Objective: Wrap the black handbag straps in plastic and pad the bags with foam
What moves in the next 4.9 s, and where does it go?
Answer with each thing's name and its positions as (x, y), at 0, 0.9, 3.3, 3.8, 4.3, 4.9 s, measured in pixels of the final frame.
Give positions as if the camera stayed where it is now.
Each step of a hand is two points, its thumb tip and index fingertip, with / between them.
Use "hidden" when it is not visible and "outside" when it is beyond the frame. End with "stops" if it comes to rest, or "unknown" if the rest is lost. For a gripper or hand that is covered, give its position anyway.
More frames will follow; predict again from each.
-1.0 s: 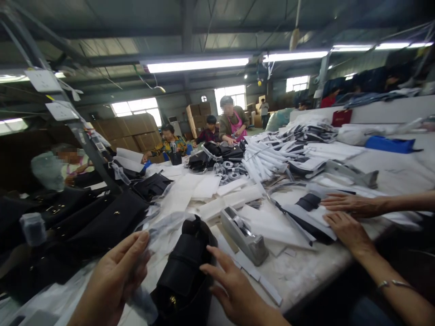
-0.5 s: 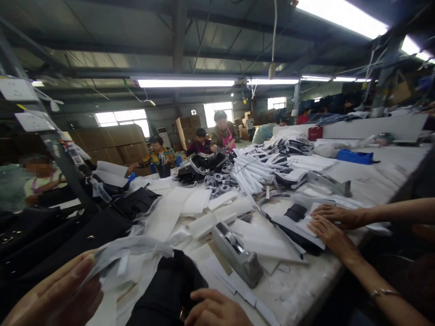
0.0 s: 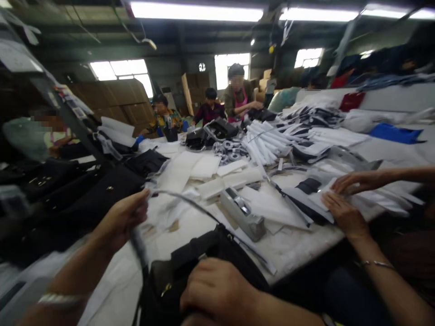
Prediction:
black handbag: (197, 276) (181, 284) (191, 280) stops
thin white protective sheet: hidden hidden (172, 185) (165, 198) (184, 207) (162, 212)
left hand: (157, 191)/(155, 203) (155, 311)/(149, 272) unknown
right hand: (200, 304)/(197, 290) (209, 281)/(203, 241) (182, 181)/(179, 183) (155, 208)/(148, 211) (219, 192)/(210, 198) (201, 222)/(181, 213)

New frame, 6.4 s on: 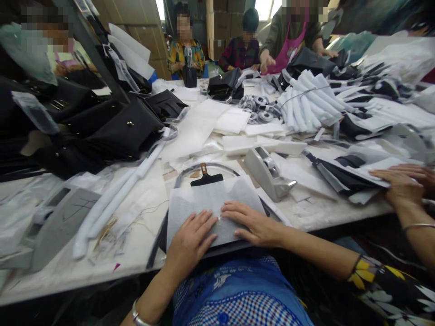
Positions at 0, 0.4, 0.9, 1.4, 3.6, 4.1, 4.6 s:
black handbag: (214, 222) (214, 222) (214, 222) (214, 222) (214, 209) (216, 219) (208, 216)
thin white protective sheet: (214, 208) (213, 209) (213, 209) (213, 207) (216, 207) (221, 218) (208, 224)
left hand: (213, 235)/(217, 219) (212, 236)/(216, 221) (212, 238)/(216, 222) (208, 239)/(211, 220) (211, 217)/(213, 204) (213, 238)/(218, 212) (215, 238)/(216, 216)
right hand: (234, 238)/(220, 218) (231, 236)/(219, 224) (232, 234)/(218, 220) (233, 233)/(222, 219) (222, 193)/(214, 186) (216, 183)/(213, 177) (225, 211)/(209, 212)

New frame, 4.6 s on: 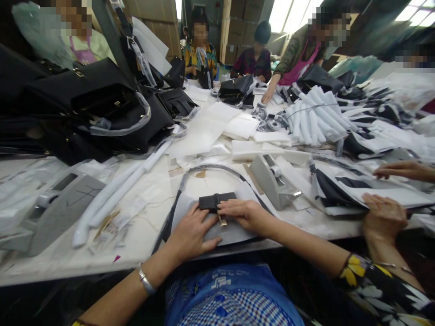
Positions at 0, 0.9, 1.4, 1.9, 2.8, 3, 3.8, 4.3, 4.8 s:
thin white protective sheet: (214, 225) (187, 208) stops
rectangular white foam pad: (271, 138) (271, 138) (265, 136) (270, 133) (217, 224) (219, 226) (224, 226) (221, 223) (221, 223)
short white foam tube: (156, 156) (156, 156) (156, 156) (156, 156) (156, 156) (156, 156) (156, 156) (152, 163) (146, 129)
left hand: (219, 239)/(221, 218) (217, 243)/(229, 234) unknown
right hand: (231, 213)/(217, 213) (221, 222)/(220, 221) (269, 139)/(270, 134) (285, 131)/(280, 127) (232, 241)/(217, 234) (230, 247)/(217, 235) (218, 202)/(207, 199) (144, 163)/(143, 157) (156, 152)/(151, 137)

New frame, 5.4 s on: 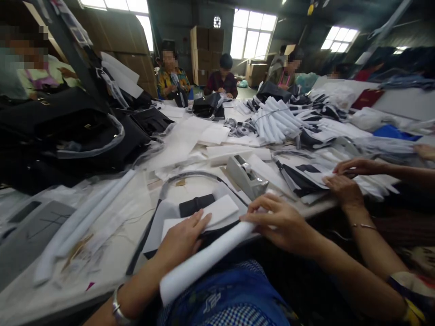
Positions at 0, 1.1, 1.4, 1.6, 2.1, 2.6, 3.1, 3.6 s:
black handbag: (194, 219) (194, 219) (194, 219) (194, 219) (192, 225) (205, 218) stops
left hand: (197, 230)/(210, 214) (206, 236)/(217, 221) (208, 236)/(222, 219) (208, 236)/(223, 220) (206, 240)/(217, 222) (209, 236)/(218, 222) (214, 234)/(219, 222) (214, 231)/(216, 222)
right hand: (251, 224)/(239, 220) (236, 228)/(224, 221) (253, 233)/(246, 226) (254, 234)/(252, 221) (240, 228)/(236, 213) (243, 232)/(242, 226) (151, 199)/(147, 194) (145, 195)/(143, 195)

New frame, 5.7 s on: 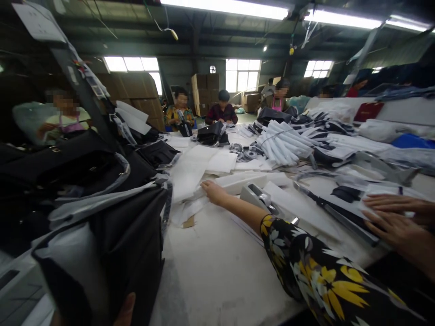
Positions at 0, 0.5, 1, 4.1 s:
long translucent white wrapping sheet: (190, 205) (196, 194) (199, 188) (277, 277)
right hand: (203, 195)/(200, 188) (200, 189)/(200, 185) (200, 169)/(203, 164) (237, 231)/(217, 210)

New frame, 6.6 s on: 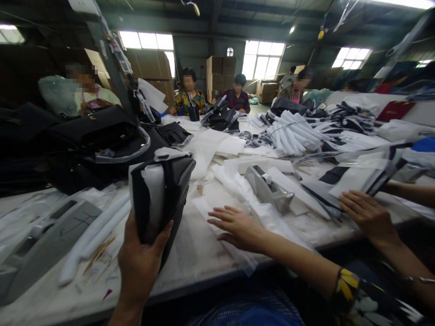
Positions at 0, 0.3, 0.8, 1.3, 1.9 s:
black handbag: (160, 199) (183, 194) (199, 241) (195, 252) (195, 252)
thin white protective sheet: (170, 157) (170, 179) (170, 225) (157, 240) (157, 240)
rectangular white foam pad: (171, 152) (183, 182) (204, 235) (197, 250) (197, 250)
clear plastic strip: (228, 240) (223, 253) (239, 291) stops
left hand: (168, 220)/(137, 203) (182, 220)/(160, 197) (214, 249)/(230, 234) (209, 271)/(226, 249) (215, 268)/(226, 248)
right hand: (220, 236)/(210, 221) (203, 241)/(205, 220) (224, 204)/(218, 205) (197, 200)/(202, 200) (193, 197)/(196, 194)

